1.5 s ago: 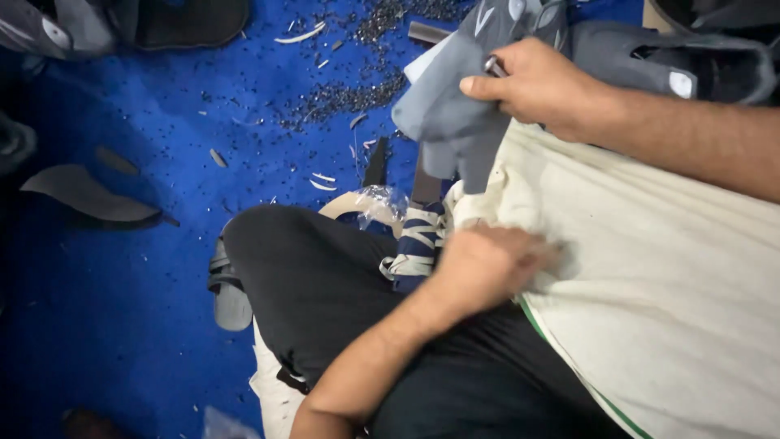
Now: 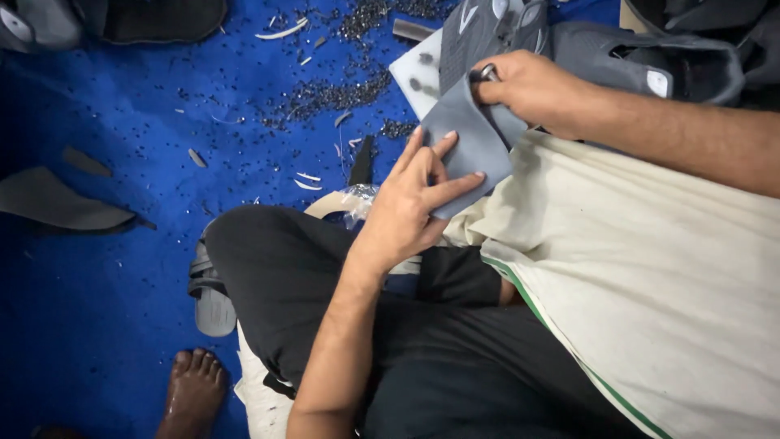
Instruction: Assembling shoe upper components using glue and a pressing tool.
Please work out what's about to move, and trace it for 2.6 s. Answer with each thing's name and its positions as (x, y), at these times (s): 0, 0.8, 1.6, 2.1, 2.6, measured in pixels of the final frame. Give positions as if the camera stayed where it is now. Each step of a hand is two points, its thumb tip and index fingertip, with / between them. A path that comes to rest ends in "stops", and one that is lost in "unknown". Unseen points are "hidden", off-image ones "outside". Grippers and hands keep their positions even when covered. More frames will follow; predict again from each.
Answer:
grey fabric shoe upper piece: (472, 137) (457, 136) (458, 144) (446, 148) (449, 154)
small metal rod tool: (485, 74) (482, 91) (480, 96) (478, 89) (490, 104)
left hand: (443, 210)/(479, 178) (463, 175)/(416, 103) (465, 169)/(427, 107) (439, 161)/(432, 127) (439, 159)/(431, 137)
right hand: (473, 93)/(470, 103) (461, 132)/(449, 100) (458, 134)/(444, 108) (454, 141)/(460, 94) (462, 144)/(468, 124)

